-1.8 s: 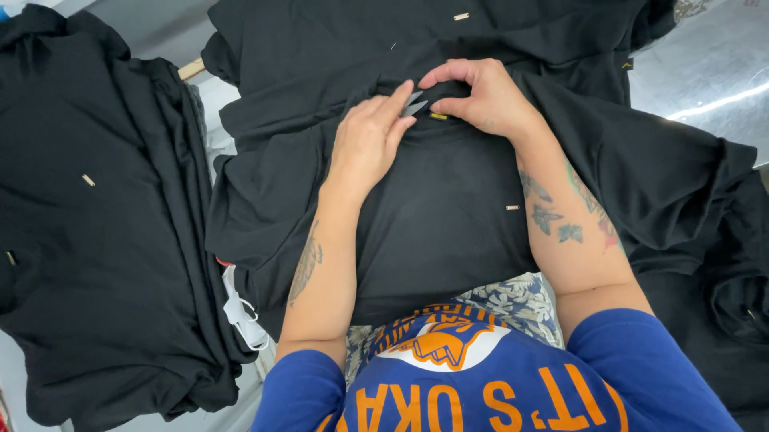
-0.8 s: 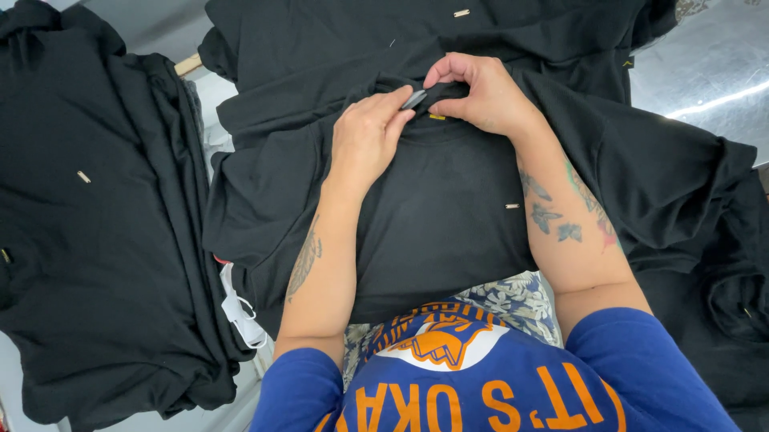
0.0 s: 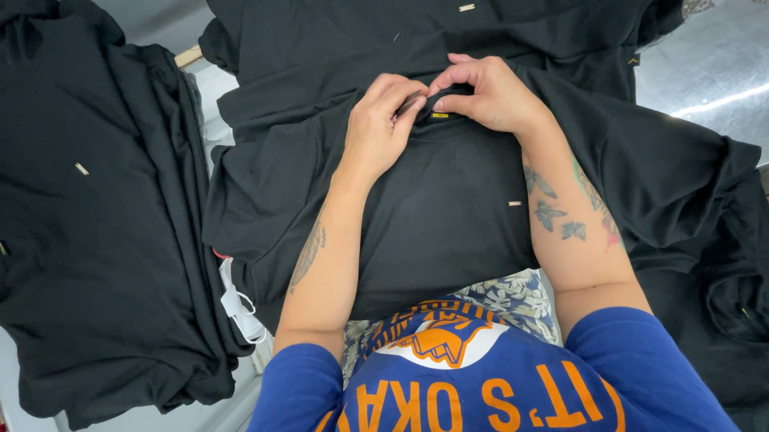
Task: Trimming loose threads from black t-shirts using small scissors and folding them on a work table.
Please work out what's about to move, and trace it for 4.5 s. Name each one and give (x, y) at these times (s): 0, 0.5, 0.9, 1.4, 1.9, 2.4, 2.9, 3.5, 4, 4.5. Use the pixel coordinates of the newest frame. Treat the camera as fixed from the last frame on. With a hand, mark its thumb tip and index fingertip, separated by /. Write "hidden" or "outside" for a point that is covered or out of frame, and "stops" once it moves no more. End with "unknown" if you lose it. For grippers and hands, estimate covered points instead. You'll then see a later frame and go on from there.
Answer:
pink-handled thread snips: (406, 106) (418, 113) (418, 117) (424, 124) (414, 115) (426, 127) (404, 115) (411, 111) (410, 110) (398, 110)
left hand: (419, 100)/(427, 94) (414, 114)/(421, 107) (412, 119)/(420, 113) (414, 119)/(423, 115) (418, 111)/(425, 108) (419, 119)/(427, 117) (421, 112)/(420, 105) (415, 106)/(423, 101) (427, 106)/(427, 95) (417, 103)/(420, 105)
right hand: (434, 106)/(426, 96) (432, 114)/(424, 105) (432, 116)/(424, 108) (432, 121)/(427, 110) (434, 122)/(427, 109) (431, 127)/(428, 113) (438, 103)/(430, 96) (446, 93)/(445, 96) (438, 87)/(441, 95) (436, 85)/(440, 96)

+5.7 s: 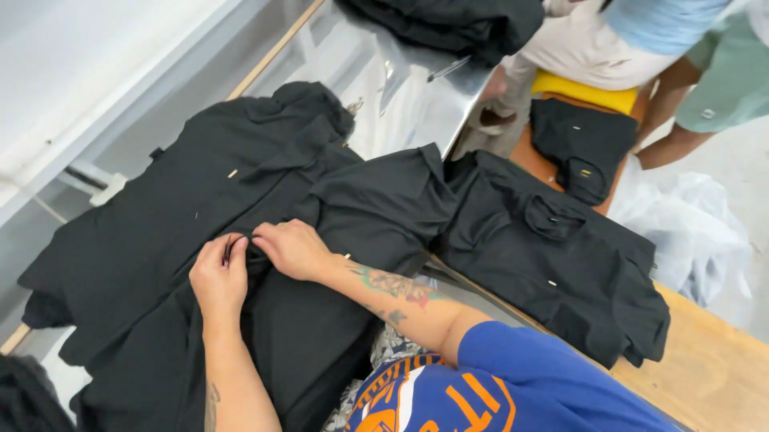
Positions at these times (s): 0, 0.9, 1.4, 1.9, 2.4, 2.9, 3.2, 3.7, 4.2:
black t-shirt: (306, 306) (301, 305) (293, 297) (298, 295) (290, 308) stops
pink-handled thread snips: (227, 252) (233, 247) (231, 252) (229, 247) (222, 254) (212, 262) (221, 262) (221, 253) (237, 247)
left hand: (241, 237)/(238, 235) (240, 243)/(239, 237) (240, 239)/(239, 235) (237, 240)/(238, 235) (219, 241)/(225, 238) (228, 247)/(224, 248) (233, 250)/(237, 249) stops
right hand: (253, 239)/(256, 236) (247, 243)/(254, 240) (257, 264)/(282, 203) (439, 374)/(432, 303) (247, 239)/(242, 224) (250, 234)/(246, 230) (254, 236)/(248, 235) (268, 234)/(245, 240) (261, 231)/(242, 243)

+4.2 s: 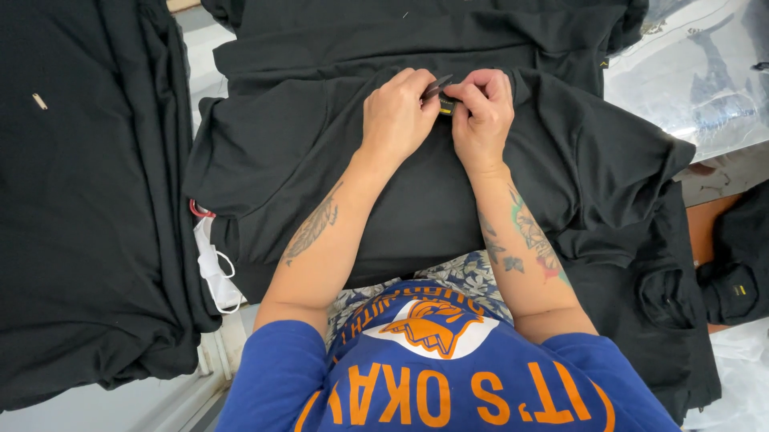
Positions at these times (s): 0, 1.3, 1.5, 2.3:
left hand: (426, 94)/(426, 97) (432, 80)/(434, 82) (439, 94)/(435, 69) (434, 94)/(433, 74)
right hand: (471, 93)/(449, 90) (445, 82)/(442, 74) stops

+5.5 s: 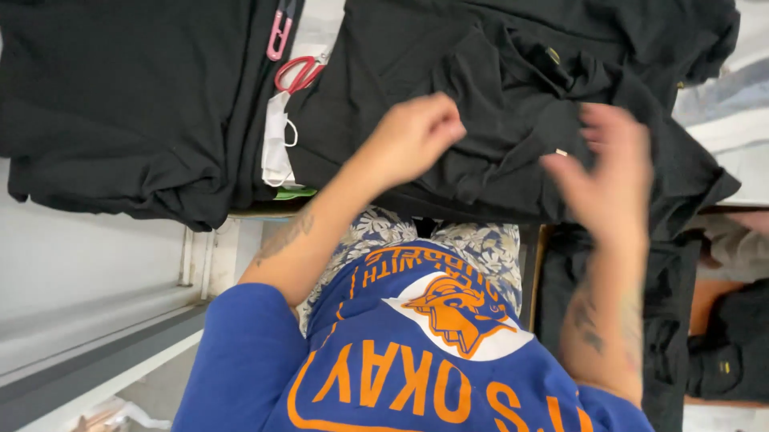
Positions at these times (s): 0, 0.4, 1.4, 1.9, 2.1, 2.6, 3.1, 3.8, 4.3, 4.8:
black t-shirt: (511, 132) (517, 138) (534, 160) (537, 169) (537, 165) (516, 157) (520, 156) (518, 147) (518, 147) (505, 141)
left hand: (460, 129)/(455, 125) (452, 134)/(461, 113) (509, 171)/(511, 156) (515, 164)/(517, 153) (499, 155)/(512, 145) (452, 128)/(459, 116) (492, 133)/(496, 123) (326, 44)/(336, 18) (439, 115)/(433, 72) (464, 125)/(468, 112)
right hand: (562, 158)/(589, 113) (529, 155)/(550, 136) (598, 169)/(594, 184) (572, 152)/(598, 137) (573, 164)/(593, 133) (546, 164)/(535, 145) (670, 254)/(664, 251) (739, 361)/(738, 355) (571, 211)/(596, 164) (554, 159)/(554, 155)

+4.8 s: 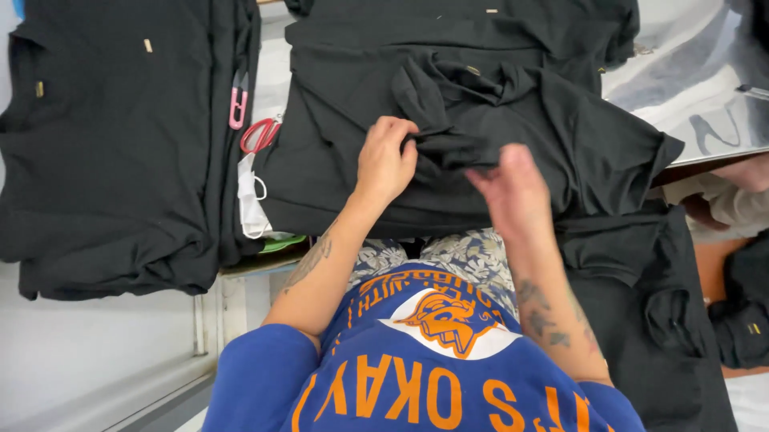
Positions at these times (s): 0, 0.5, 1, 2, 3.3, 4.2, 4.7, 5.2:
black t-shirt: (454, 150) (444, 143) (446, 143) (471, 142) (453, 121) (462, 135) (461, 76) (464, 98)
left hand: (416, 145)/(417, 133) (338, 110)/(325, 81) (294, 100)/(308, 61) (456, 151)/(463, 132) (421, 114)/(422, 101) (339, 80)/(329, 83) outside outside
right hand: (502, 157)/(500, 153) (455, 140)/(442, 122) (443, 156)/(433, 137) (645, 160)/(642, 158) (555, 119)/(549, 105) (609, 167)/(603, 180) unknown

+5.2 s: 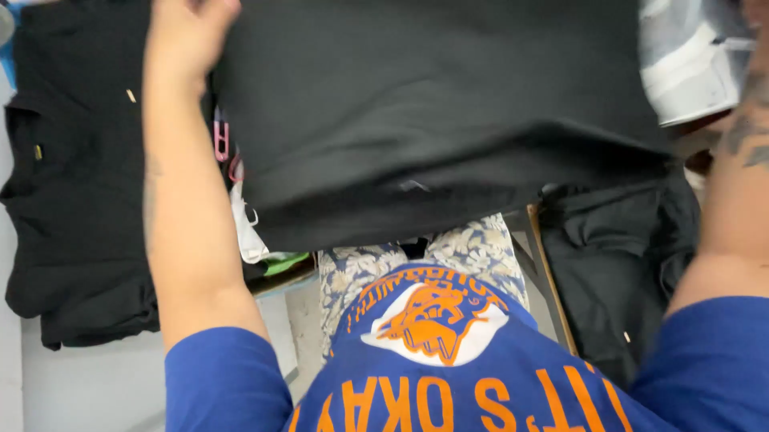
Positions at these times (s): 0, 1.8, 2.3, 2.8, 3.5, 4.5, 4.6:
black t-shirt: (433, 102) (416, 134) (411, 137) (403, 143) (399, 140) (397, 128) (396, 126)
left hand: (233, 11)/(215, 15) (221, 182)/(216, 158) (256, 164)/(248, 142) (277, 153)/(278, 146) (228, 140)/(216, 139) (259, 212)/(270, 191) (262, 213)/(269, 194)
right hand: (649, 10)/(658, 6) (672, 213)/(670, 200) (583, 190)/(596, 179) (284, 185)/(295, 161) (323, 192)/(322, 181) (286, 188)/(295, 174) (287, 182)/(291, 182)

